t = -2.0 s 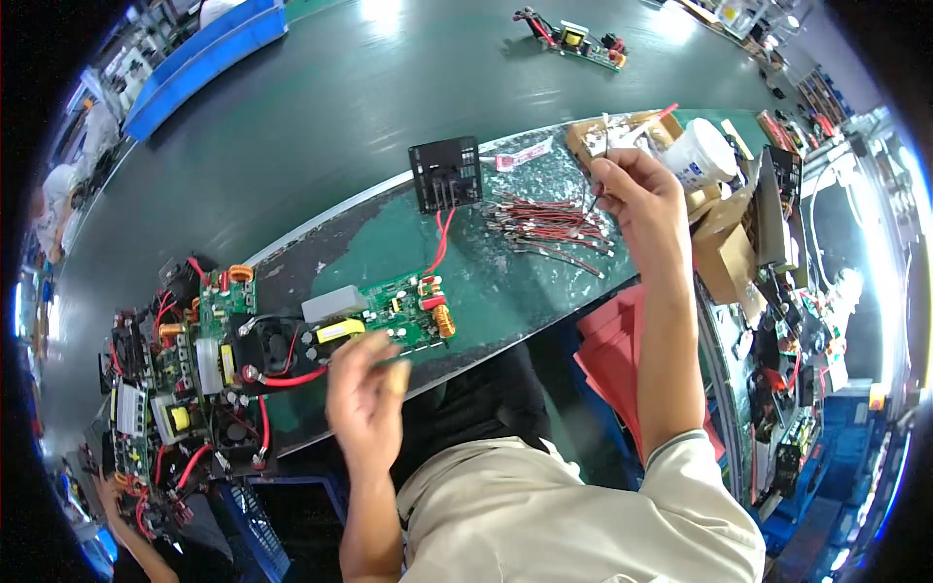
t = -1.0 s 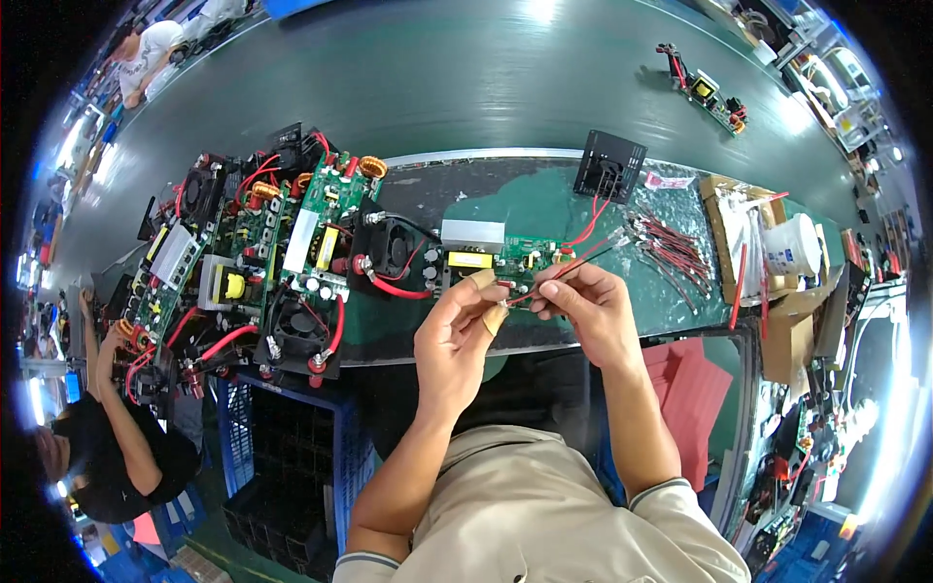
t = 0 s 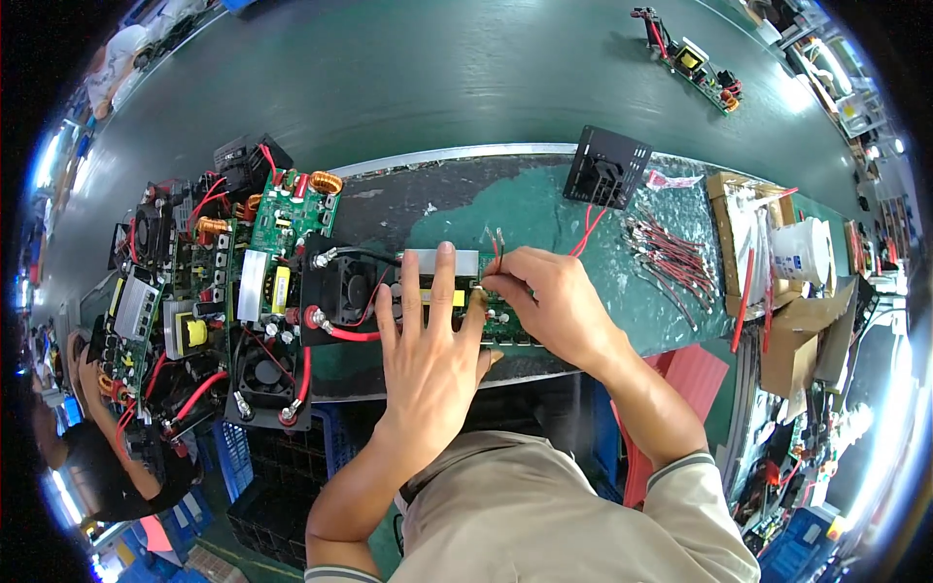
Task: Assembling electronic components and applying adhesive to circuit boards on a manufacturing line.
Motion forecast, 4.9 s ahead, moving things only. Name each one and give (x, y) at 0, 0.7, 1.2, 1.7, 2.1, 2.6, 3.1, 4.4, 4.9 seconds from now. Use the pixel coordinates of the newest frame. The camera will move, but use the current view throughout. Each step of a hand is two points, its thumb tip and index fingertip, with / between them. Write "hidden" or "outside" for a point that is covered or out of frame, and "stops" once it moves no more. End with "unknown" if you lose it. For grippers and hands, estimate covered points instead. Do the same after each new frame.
black vented socket panel: (606, 168) (606, 168) (606, 168) (606, 168) (606, 168) (608, 169) (647, 228) (628, 278) (629, 246)
thin red and black connector wire: (494, 259) (487, 253) (501, 260) (533, 277) (545, 289) (539, 266) (547, 275) (559, 293) (566, 279)
left hand: (487, 354)/(481, 293) (486, 346)/(472, 291) (501, 287)/(504, 224) (517, 288)/(523, 271) (544, 302)/(551, 281) (536, 276)/(542, 257) (541, 289)/(551, 265) (556, 304)/(563, 287) (560, 286)/(571, 270)
right hand: (495, 284)/(496, 273) (491, 279)/(494, 269) (514, 269)/(518, 256) (545, 285)/(550, 274) (565, 297)/(555, 294) (630, 168)/(637, 145) (659, 205)/(656, 177) (621, 300)/(620, 294) (599, 285)/(598, 273)

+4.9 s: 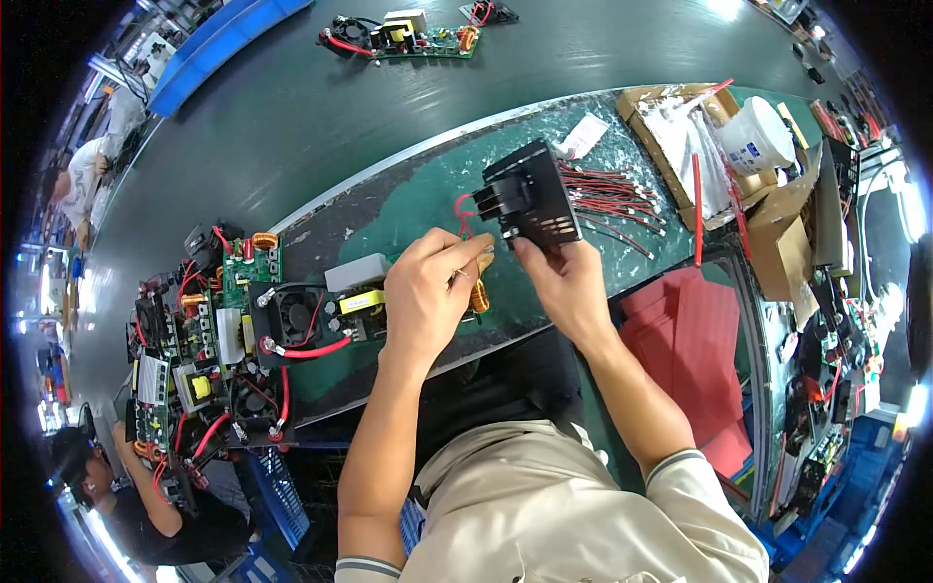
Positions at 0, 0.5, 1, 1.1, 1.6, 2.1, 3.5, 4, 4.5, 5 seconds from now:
black vented socket panel: (531, 197) (506, 202) (498, 205) (495, 208) (472, 182) (472, 182) (478, 204) (477, 205) (454, 171) (454, 171)
thin red and black connector wire: (478, 251) (470, 257) (470, 259) (467, 257) (462, 255) (475, 266) (459, 242) (464, 247) (415, 245) (415, 245)
left hand: (475, 259)/(481, 241) (468, 255)/(470, 242) (467, 258)/(469, 242) (464, 260)/(467, 247) (461, 266)/(466, 243) (466, 279)/(473, 256) (448, 250)/(452, 234) (459, 253)/(462, 236) (434, 326)/(395, 251) (439, 318)/(398, 254)
right hand: (517, 245)/(517, 235) (510, 246)/(512, 234) (506, 251)/(507, 231) (506, 256)/(504, 226) (524, 226)/(543, 238) (486, 266)/(485, 273) (490, 245)/(486, 209) (490, 252)/(489, 223) (466, 315)/(458, 237) (469, 315)/(459, 255)

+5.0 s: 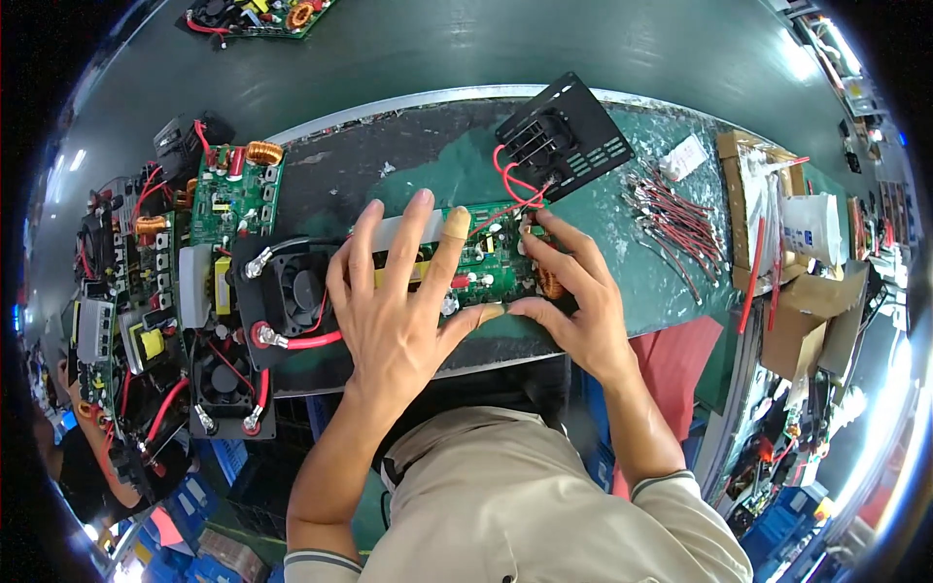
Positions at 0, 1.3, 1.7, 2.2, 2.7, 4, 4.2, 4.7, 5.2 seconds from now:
red paste applicator stick: (754, 271) (785, 275) (787, 273) (790, 279) (723, 348) (661, 381) (642, 362) (666, 387) (665, 380)
left hand: (481, 305)/(461, 218) (469, 298)/(408, 227) (472, 296)/(410, 225) (471, 309)/(407, 239) (451, 272)/(425, 220) (460, 282)/(409, 218) (448, 295)/(405, 210) (464, 289)/(407, 222) (456, 282)/(402, 220)
right hand: (514, 309)/(527, 237) (775, 246)/(775, 241) (777, 247)/(777, 240) (772, 261)/(775, 247) (692, 350)/(699, 321) (573, 348)/(555, 341) (549, 337)/(530, 328) (611, 376)/(606, 367) (571, 346)/(567, 341)

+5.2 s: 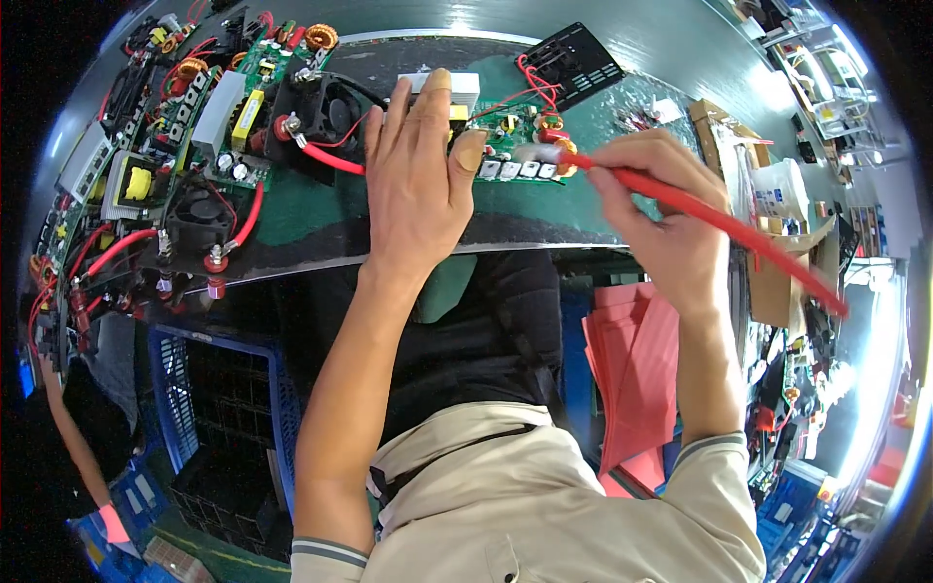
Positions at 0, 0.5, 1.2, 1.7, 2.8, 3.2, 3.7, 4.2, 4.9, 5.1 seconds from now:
green circuit board assembly with fan: (461, 124) (461, 124) outside outside stops
black vented socket panel: (571, 66) (571, 66) (501, 21) outside stops
red paste applicator stick: (691, 206) (808, 224) hidden hidden hidden hidden (738, 226) stops
green circuit board assembly with fan: (130, 69) (130, 69) (130, 69) (130, 69) (114, 63) hidden (664, 90) (465, 145) stops
left hand: (482, 139)/(445, 75) (314, 97)/(271, 22) outside (176, 32)/(166, 29) unknown
right hand: (597, 183)/(596, 166) (741, 183)/(752, 169) (715, 186)/(722, 161) (436, 124)/(429, 106) (526, 162)/(522, 145) (510, 145)/(504, 124) (650, 180)/(637, 152) (567, 173)/(554, 158) (517, 90)/(523, 75) (490, 92)/(494, 88)

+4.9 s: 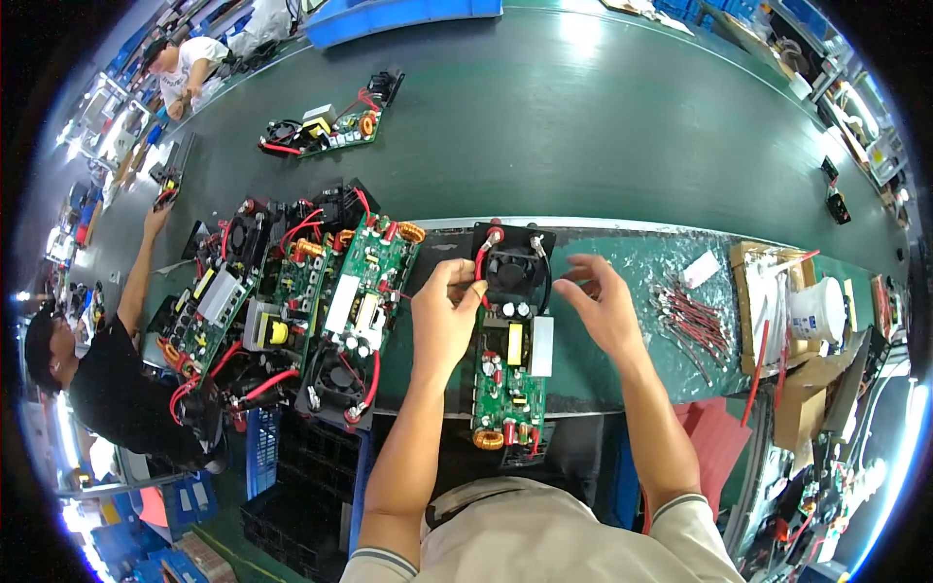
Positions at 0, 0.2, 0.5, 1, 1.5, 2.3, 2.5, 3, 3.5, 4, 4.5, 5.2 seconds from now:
left hand: (482, 286)/(471, 266) (478, 285)/(474, 276) (481, 306)/(469, 286) (484, 313)/(481, 301) (507, 301)/(510, 286) (491, 298)/(488, 275) (463, 300)/(462, 285) (454, 292)/(454, 285) (460, 289)/(457, 275) (471, 301)/(475, 286) (522, 318)/(517, 241) (528, 352)/(562, 272)
right hand: (565, 280)/(573, 260) (545, 283)/(550, 272) (550, 285)/(555, 274) (576, 290)/(571, 284) (560, 293)/(558, 284) (556, 297)/(542, 289) (557, 296)/(544, 287) (552, 305)/(545, 295) (551, 299)/(547, 293) (549, 292)/(543, 295) (552, 303)/(542, 295) (548, 304)/(543, 302)

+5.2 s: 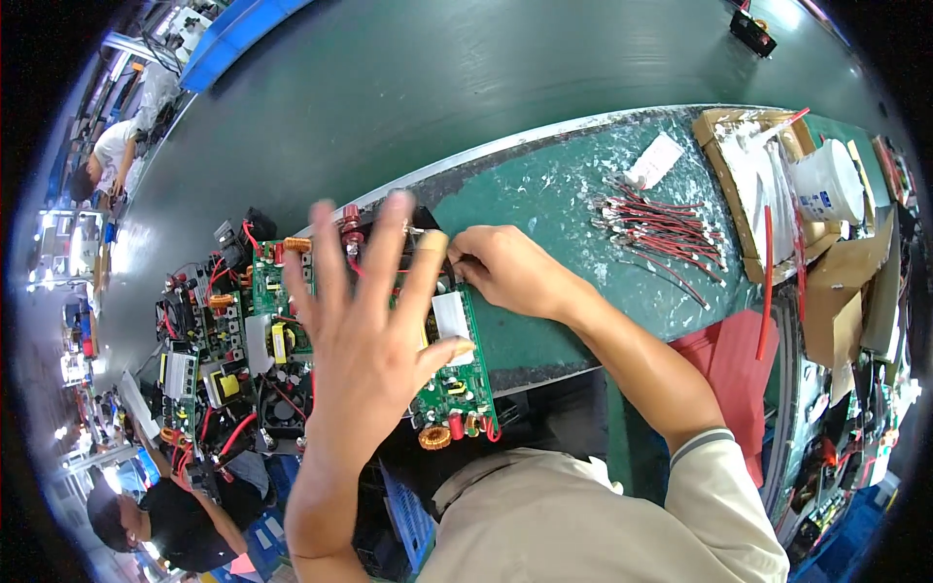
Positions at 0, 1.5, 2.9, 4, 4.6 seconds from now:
white glue tube: (653, 162) (653, 162) (533, 231) (536, 306) (518, 328)
left hand: (438, 337)/(426, 239) (437, 319)/(436, 269) (463, 247)/(377, 180) (458, 336)/(448, 254) (465, 341)/(452, 253)
right hand: (463, 265)/(458, 264) (449, 277)/(454, 273) (567, 223)/(574, 226) (506, 294)/(500, 270) (500, 313)/(495, 289)

